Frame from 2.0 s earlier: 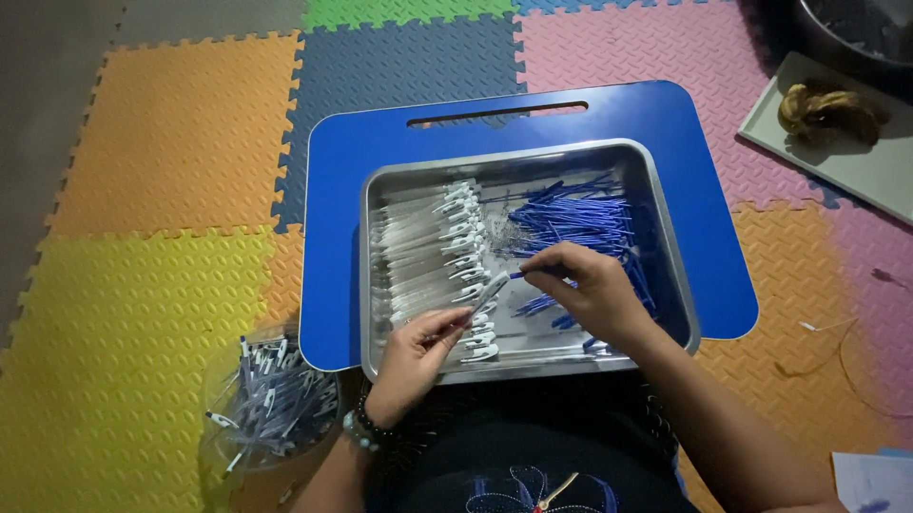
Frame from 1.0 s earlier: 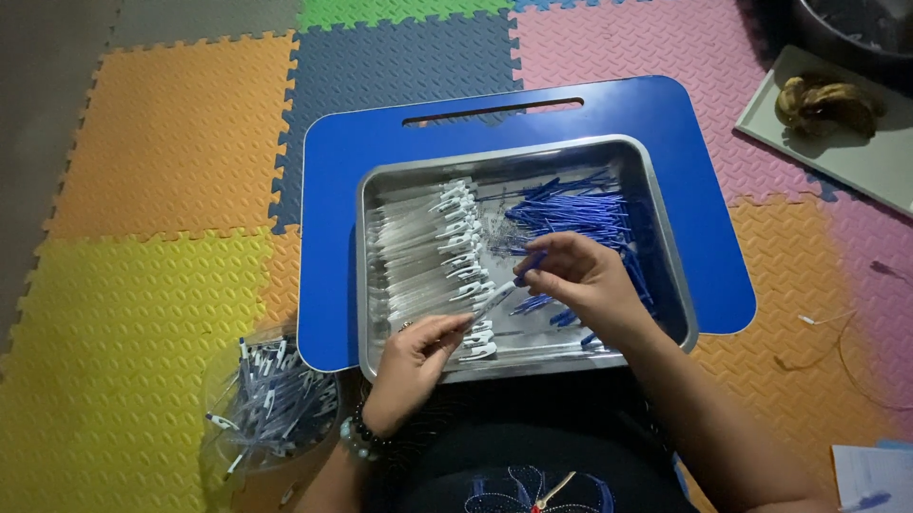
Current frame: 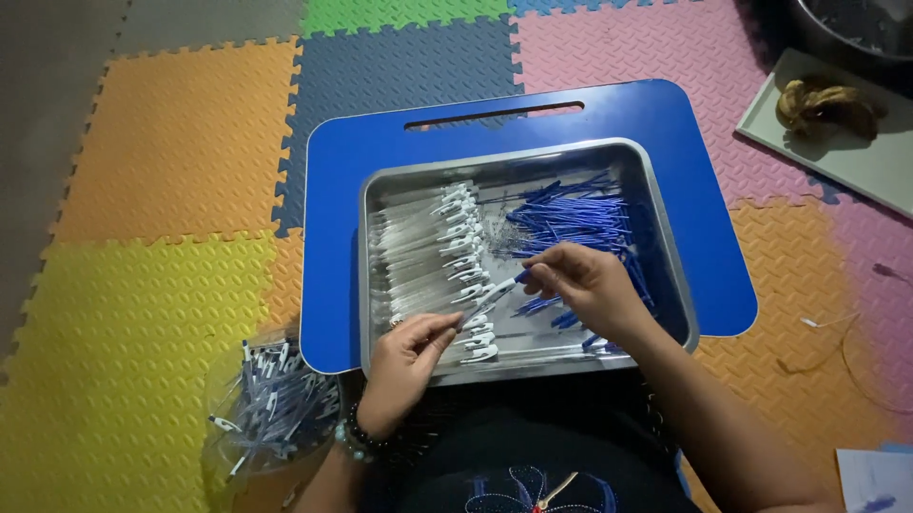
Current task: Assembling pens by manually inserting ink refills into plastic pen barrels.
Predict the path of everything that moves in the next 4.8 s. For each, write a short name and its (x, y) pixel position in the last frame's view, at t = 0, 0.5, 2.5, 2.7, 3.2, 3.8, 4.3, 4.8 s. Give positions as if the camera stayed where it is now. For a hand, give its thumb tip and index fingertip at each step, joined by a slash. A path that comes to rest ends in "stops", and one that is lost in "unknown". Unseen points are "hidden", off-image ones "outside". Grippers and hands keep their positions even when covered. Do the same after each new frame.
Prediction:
left hand: (454, 337)/(462, 315) (452, 339)/(463, 316) (264, 448)/(270, 444) (294, 468)/(286, 454) (299, 446)/(296, 435) (435, 317)/(439, 302) (490, 329)/(496, 312) (497, 335)/(506, 316)
right hand: (535, 275)/(528, 271) (527, 287)/(522, 283) (557, 254)/(553, 248) (559, 257)/(556, 249) (539, 278)/(535, 272) (562, 296)/(557, 279) (559, 280)/(557, 265) (529, 298)/(527, 288)

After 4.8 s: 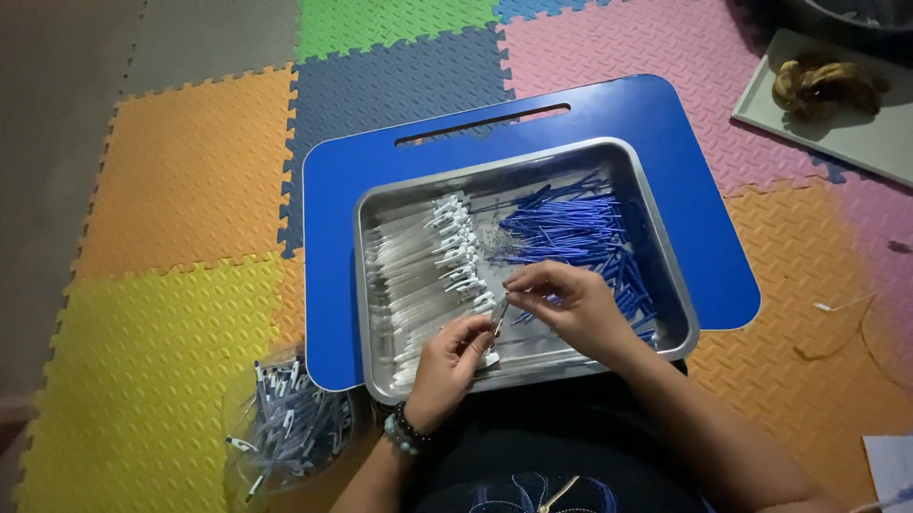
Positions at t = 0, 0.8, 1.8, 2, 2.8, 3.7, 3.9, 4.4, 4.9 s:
clear pen barrel with white clip: (496, 318) (476, 303) (485, 308) (452, 297) (448, 303) (479, 320) (475, 313) (481, 314) (490, 313)
thin blue ink refill: hidden hidden hidden hidden (620, 225) (492, 280) hidden hidden hidden
left hand: (489, 340)/(497, 321) (473, 326)/(477, 308) (479, 329)/(483, 308) (457, 315)/(460, 300) (454, 314)/(450, 294) (479, 335)/(482, 308) (478, 333)/(479, 305) (479, 332)/(482, 306) (484, 335)/(489, 309)
right hand: (515, 303)/(512, 294) (549, 280)/(560, 275) (539, 267)/(536, 253) (557, 274)/(556, 264) (604, 241)/(606, 231) (511, 269)/(495, 242) (517, 284)/(509, 272) (513, 286)/(507, 281) (521, 292)/(515, 283)

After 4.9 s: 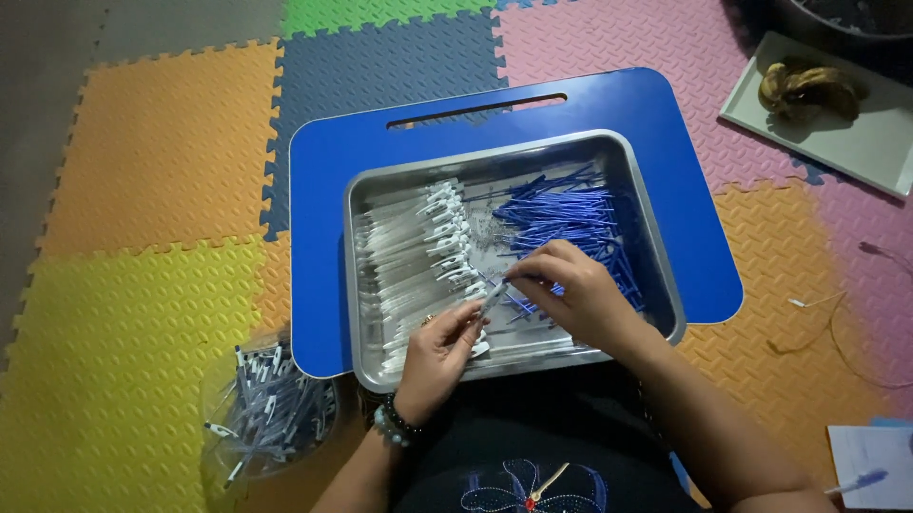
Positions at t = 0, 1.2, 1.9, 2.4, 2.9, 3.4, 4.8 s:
clear pen barrel with white clip: (486, 302) (486, 302) (486, 305) (254, 303) hidden hidden hidden
blue pen plunger: (506, 282) (514, 279) (513, 284) (259, 272) hidden hidden hidden
left hand: (480, 324)/(486, 298) (477, 322)/(483, 307) (475, 322)/(481, 309) (264, 334)/(258, 308) (216, 354)/(208, 341) (436, 303)/(436, 284) (478, 324)/(475, 296)
right hand: (519, 282)/(513, 273) (523, 275)/(512, 273) (515, 285)/(507, 285) (516, 258)/(510, 253) (508, 271)/(510, 266) (517, 267)/(508, 254) (506, 280)/(505, 267)

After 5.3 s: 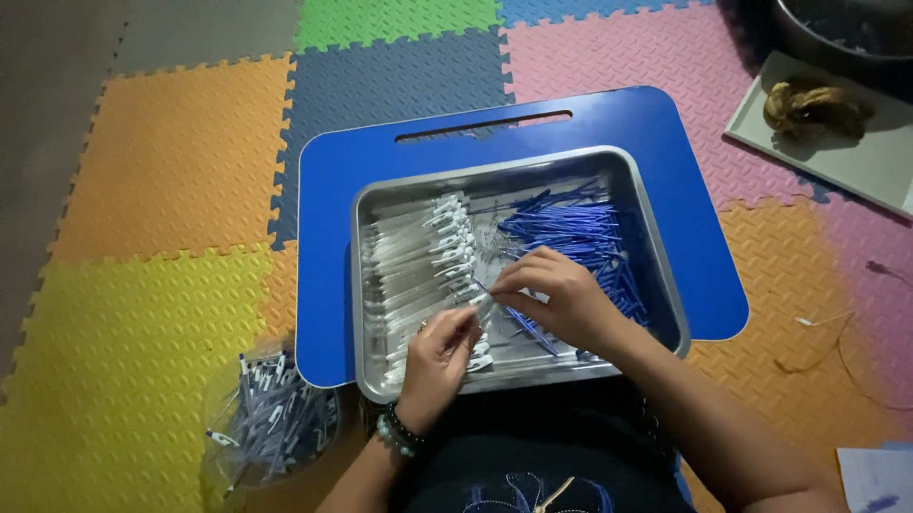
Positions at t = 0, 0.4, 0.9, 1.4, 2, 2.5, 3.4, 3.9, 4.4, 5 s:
clear pen barrel with white clip: (478, 311) (459, 303) (467, 306) (466, 310) (459, 310) (467, 307) (480, 311) (482, 312) (482, 312) (207, 344)
blue pen plunger: hidden hidden hidden hidden hidden (512, 276) (513, 286) (511, 293) (509, 295) (185, 304)
thin blue ink refill: hidden hidden (509, 269) (532, 268) hidden hidden hidden hidden hidden hidden
left hand: (474, 337)/(478, 308) (467, 321)/(458, 297) (469, 323)/(467, 300) (470, 327)/(470, 301) (463, 325)/(460, 301) (466, 326)/(467, 303) (471, 330)/(476, 313) (474, 331)/(477, 314) (475, 333)/(479, 317) (215, 357)/(208, 344)
right hand: (501, 303)/(494, 292) (516, 315)/(521, 305) (543, 268)/(540, 261) (559, 274)/(551, 265) (518, 250)/(523, 245) (530, 289)/(527, 279) (532, 279)/(527, 273) (521, 291)/(517, 289) (511, 297)/(510, 298) (513, 299)/(503, 288)

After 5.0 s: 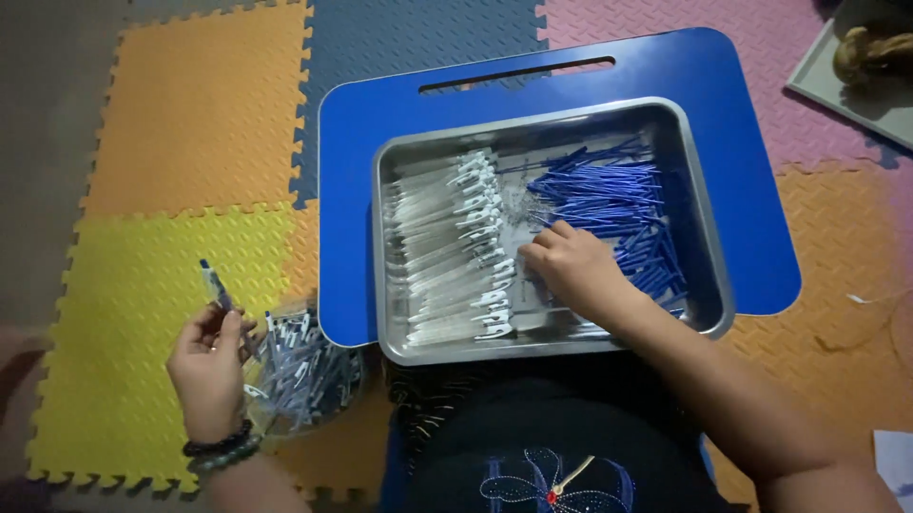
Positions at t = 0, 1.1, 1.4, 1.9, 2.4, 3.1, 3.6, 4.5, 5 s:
clear pen barrel with white clip: hidden (505, 275) (507, 280) (483, 273) (479, 273) (503, 285) (489, 280) (508, 289) (505, 287)
left hand: (236, 319)/(229, 306) (498, 290)/(500, 268) (503, 297)/(504, 275) (482, 292)/(479, 268) (476, 291)/(472, 267) (497, 300)/(499, 281) (486, 299)/(484, 276) (494, 310)/(501, 291) (490, 307)/(497, 294)
right hand: (540, 268)/(530, 257) (541, 256)/(541, 239) (535, 265)/(536, 248) (592, 252)/(596, 244) (604, 239)/(598, 226) (574, 242)/(559, 230) (617, 258)/(623, 252) (556, 271)/(549, 260) (571, 265)/(569, 259)

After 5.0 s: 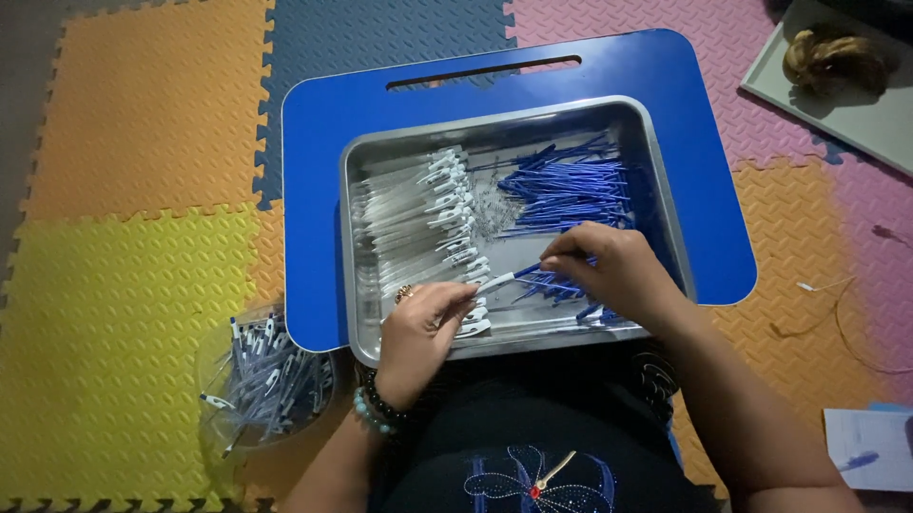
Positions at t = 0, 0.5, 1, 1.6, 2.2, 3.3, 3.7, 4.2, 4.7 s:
clear pen barrel with white clip: (486, 286) (492, 291) (491, 291) (489, 294) (264, 283) hidden hidden hidden hidden
clear pen barrel with white clip: hidden hidden hidden hidden hidden (452, 267) (481, 283) (481, 286) (467, 281)
blue pen plunger: (528, 269) (526, 275) hidden hidden (289, 261) hidden hidden hidden hidden
left hand: (471, 306)/(479, 293) (481, 309)/(485, 293) (482, 310)/(486, 295) (485, 312)/(487, 295) (271, 311)/(268, 291) (444, 281)/(448, 268) (474, 298)/(477, 281) (480, 303)/(482, 280) (466, 298)/(460, 273)
right hand: (551, 263)/(549, 256) (533, 274)/(533, 269) (527, 270)/(530, 271) (519, 257)/(532, 280) (554, 227)/(554, 222) (533, 254)/(526, 242) (517, 266)/(515, 255) (523, 277)/(509, 265) (567, 258)/(563, 250)

